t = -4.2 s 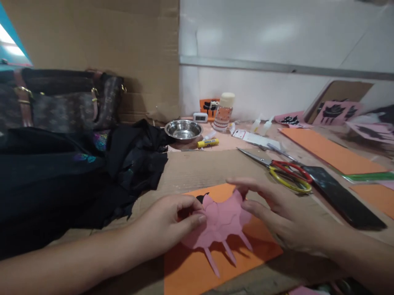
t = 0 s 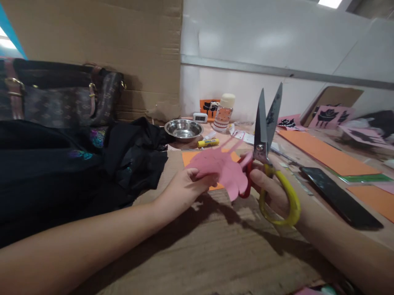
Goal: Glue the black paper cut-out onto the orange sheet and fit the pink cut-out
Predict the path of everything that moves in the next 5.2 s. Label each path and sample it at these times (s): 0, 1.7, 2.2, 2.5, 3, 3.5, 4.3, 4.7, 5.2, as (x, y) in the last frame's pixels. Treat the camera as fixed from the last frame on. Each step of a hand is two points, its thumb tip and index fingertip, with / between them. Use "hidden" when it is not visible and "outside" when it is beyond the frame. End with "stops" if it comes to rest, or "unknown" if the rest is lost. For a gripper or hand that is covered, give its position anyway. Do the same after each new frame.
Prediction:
pink paper cut-out: (220, 168) (207, 146) (211, 141) (213, 148) (216, 151) (216, 151) (217, 151) (215, 146) (215, 146)
scissors with red and yellow handles: hidden (262, 170) (255, 184) (257, 188) stops
left hand: (224, 176)/(217, 186) (207, 148)/(207, 153) (209, 141)/(206, 141) (214, 152)/(213, 150) (219, 154)/(218, 154) (220, 155)/(218, 155) (220, 153)/(218, 154) (216, 153)/(219, 149) (216, 151)/(218, 149)

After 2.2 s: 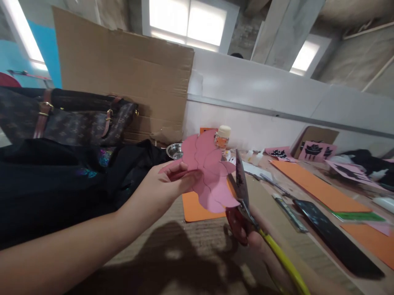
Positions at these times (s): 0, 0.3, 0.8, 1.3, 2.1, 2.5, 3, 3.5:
pink paper cut-out: (208, 171) (210, 178) (213, 180) (213, 181) (213, 181) (212, 176) stops
scissors with red and yellow handles: (247, 215) (248, 219) (251, 221) stops
left hand: (207, 172)/(204, 170) (211, 181)/(210, 179) (214, 184)/(214, 183) (215, 185)/(214, 184) (215, 183)/(214, 183) (212, 183)/(215, 179) stops
right hand: (241, 239)/(228, 211) (243, 237)/(226, 222) (246, 232)/(225, 216) (248, 235)/(229, 224) unknown

